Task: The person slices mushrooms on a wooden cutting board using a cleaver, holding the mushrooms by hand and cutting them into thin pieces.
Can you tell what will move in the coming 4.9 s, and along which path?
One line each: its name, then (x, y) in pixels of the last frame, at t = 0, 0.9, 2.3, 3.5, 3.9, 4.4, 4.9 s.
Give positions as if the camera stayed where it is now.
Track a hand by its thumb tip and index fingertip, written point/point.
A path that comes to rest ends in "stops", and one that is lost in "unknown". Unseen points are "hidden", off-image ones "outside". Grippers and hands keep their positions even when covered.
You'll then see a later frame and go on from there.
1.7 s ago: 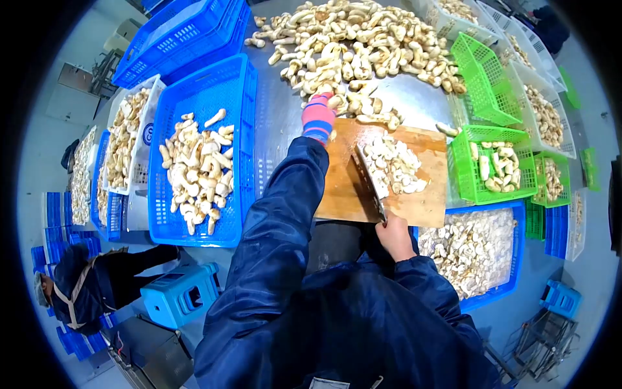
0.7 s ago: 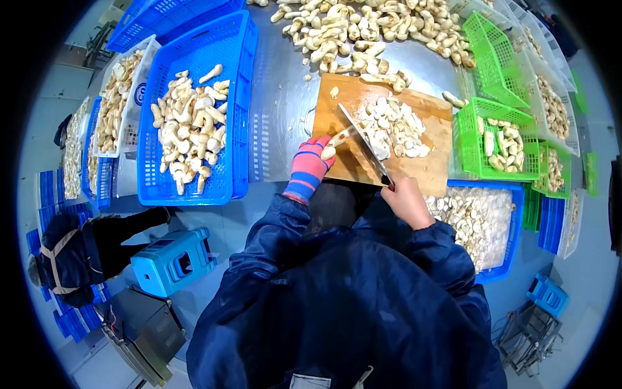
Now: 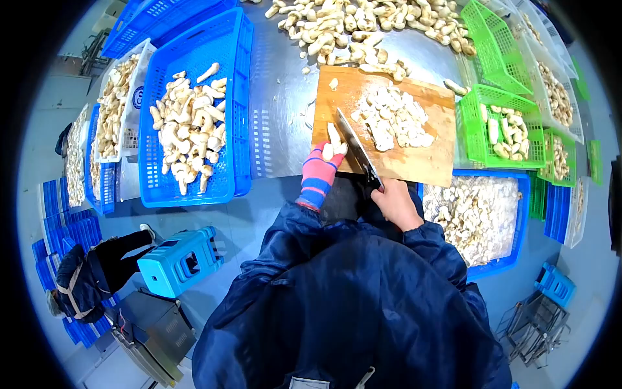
steel cleaver with red handle: (358, 148) (352, 139) (375, 126) (380, 127) (370, 135) (374, 132) (360, 130)
left hand: (343, 155)/(328, 145) (348, 150)/(334, 142) (314, 156)/(327, 142) (306, 63)/(309, 63) (350, 110)/(339, 116) (352, 150)/(343, 125) (346, 155)/(331, 141)
right hand: (376, 192)/(377, 188) (368, 184)/(370, 184) (389, 164)/(390, 170) (389, 169)/(389, 172) (379, 177)/(380, 183) (395, 179)/(398, 177) (376, 176)/(377, 179)

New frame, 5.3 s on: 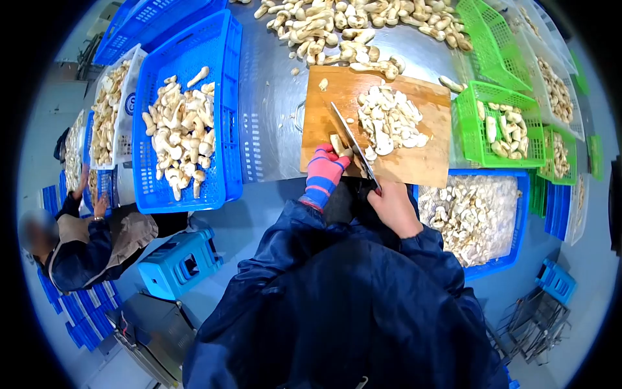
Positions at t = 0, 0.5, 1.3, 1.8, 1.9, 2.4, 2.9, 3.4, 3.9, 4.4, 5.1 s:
steel cleaver with red handle: (356, 146) (348, 144) (346, 134) (394, 138) (393, 137) (397, 136) (389, 134) (363, 145) (358, 145) (370, 141) (354, 149)
handful of pale mushrooms: hidden hidden hidden hidden hidden (356, 100) (345, 155) (341, 144) (321, 142) (319, 134) (336, 142)
left hand: (344, 159)/(331, 148) (350, 156)/(332, 149) (341, 158)/(332, 148) (349, 102)/(341, 87) (364, 81)/(361, 65) (357, 107)/(359, 102) (351, 160)/(338, 142) (336, 157)/(334, 144) (315, 146)/(307, 131) (315, 145)/(313, 136) (343, 149)/(337, 150)
right hand: (374, 191)/(375, 186) (369, 187)/(369, 180) (368, 177)/(371, 180) (390, 183)/(390, 184) (391, 180)/(392, 185) (391, 180)/(390, 182) (392, 179)/(390, 180) (384, 183)/(385, 178) (373, 189)/(376, 184) (381, 191)/(382, 193) (375, 196)/(375, 186)

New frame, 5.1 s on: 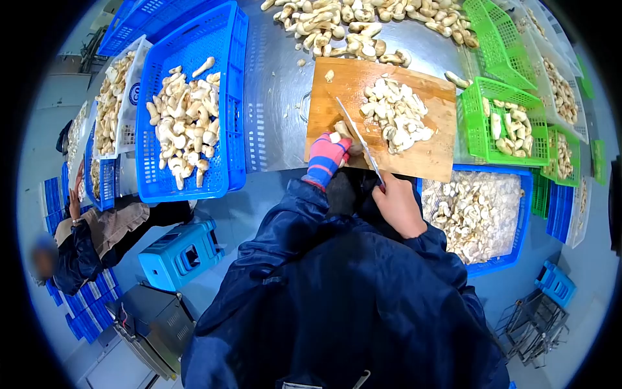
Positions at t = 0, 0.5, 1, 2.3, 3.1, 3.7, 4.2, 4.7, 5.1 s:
steel cleaver with red handle: (360, 139) (363, 138) (367, 148) (443, 127) (431, 133) (369, 136) (356, 144) (343, 124) (332, 106)
left hand: (348, 140)/(342, 142) (355, 137)/(346, 136) (354, 138)/(344, 136) (354, 95)/(368, 87) (360, 112)/(377, 103) (335, 135)/(333, 118) (341, 139)/(338, 129) stops
right hand: (380, 187)/(380, 177) (381, 183)/(382, 177) (387, 194)/(387, 188) (434, 175)/(435, 169) (425, 186)/(426, 180) (380, 185)/(387, 188) (373, 189)/(377, 191) (362, 166)/(367, 174) (355, 148)/(359, 148)

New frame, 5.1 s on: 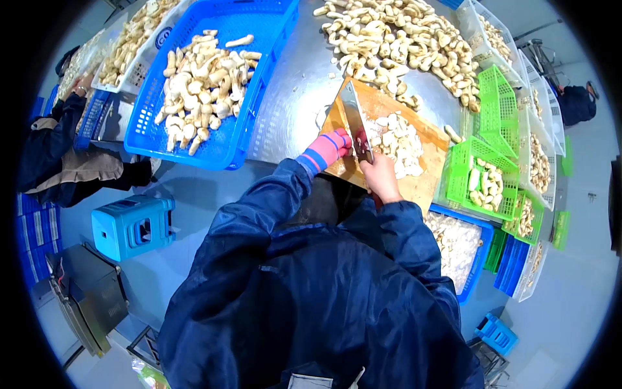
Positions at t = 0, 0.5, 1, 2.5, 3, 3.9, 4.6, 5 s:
steel cleaver with red handle: (355, 122) (351, 125) (390, 129) (381, 131) (386, 130) (389, 134) (386, 120) (389, 110)
left hand: (347, 151)/(348, 145) (345, 150)/(348, 145) (366, 140)/(374, 136) (374, 151)/(374, 147) (374, 151)/(374, 148) (369, 145)/(373, 141) (369, 149)/(370, 143) (367, 152)/(370, 145)
right hand: (363, 164)/(364, 165) (356, 162)/(356, 169) (389, 168)/(387, 173) (384, 172)/(385, 173) (388, 166)/(389, 169) (389, 178)/(389, 179) (384, 155)/(381, 162) (387, 144)/(385, 147)

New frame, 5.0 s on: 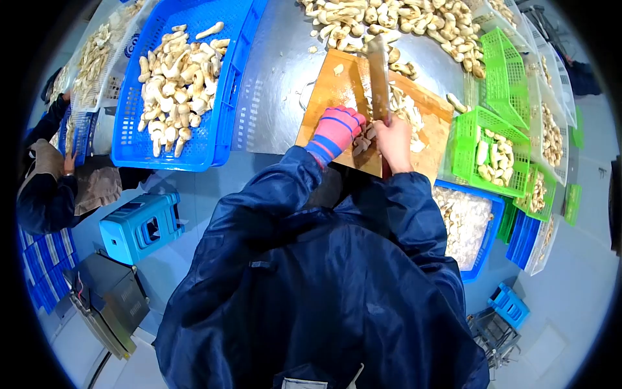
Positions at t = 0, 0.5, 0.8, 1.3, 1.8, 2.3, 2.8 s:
steel cleaver with red handle: (379, 83) (375, 119) (366, 120) (434, 126) (447, 146) (443, 164) (453, 265)
pile of mushroom slices: (405, 111) (405, 111) (405, 111) (405, 111) (422, 126) (452, 142) (451, 248)
left hand: (359, 130)/(361, 122) (359, 147)/(360, 141) (359, 145)/(360, 138) (367, 156)/(358, 112) (401, 154)/(401, 114) (446, 168)/(454, 143) (439, 226)/(457, 208)
right hand: (379, 121)/(378, 124) (378, 168)/(377, 169) (372, 166)/(374, 166) (430, 154)/(433, 154) (439, 178)/(443, 188) (421, 190)/(422, 199) (434, 273)/(430, 274)

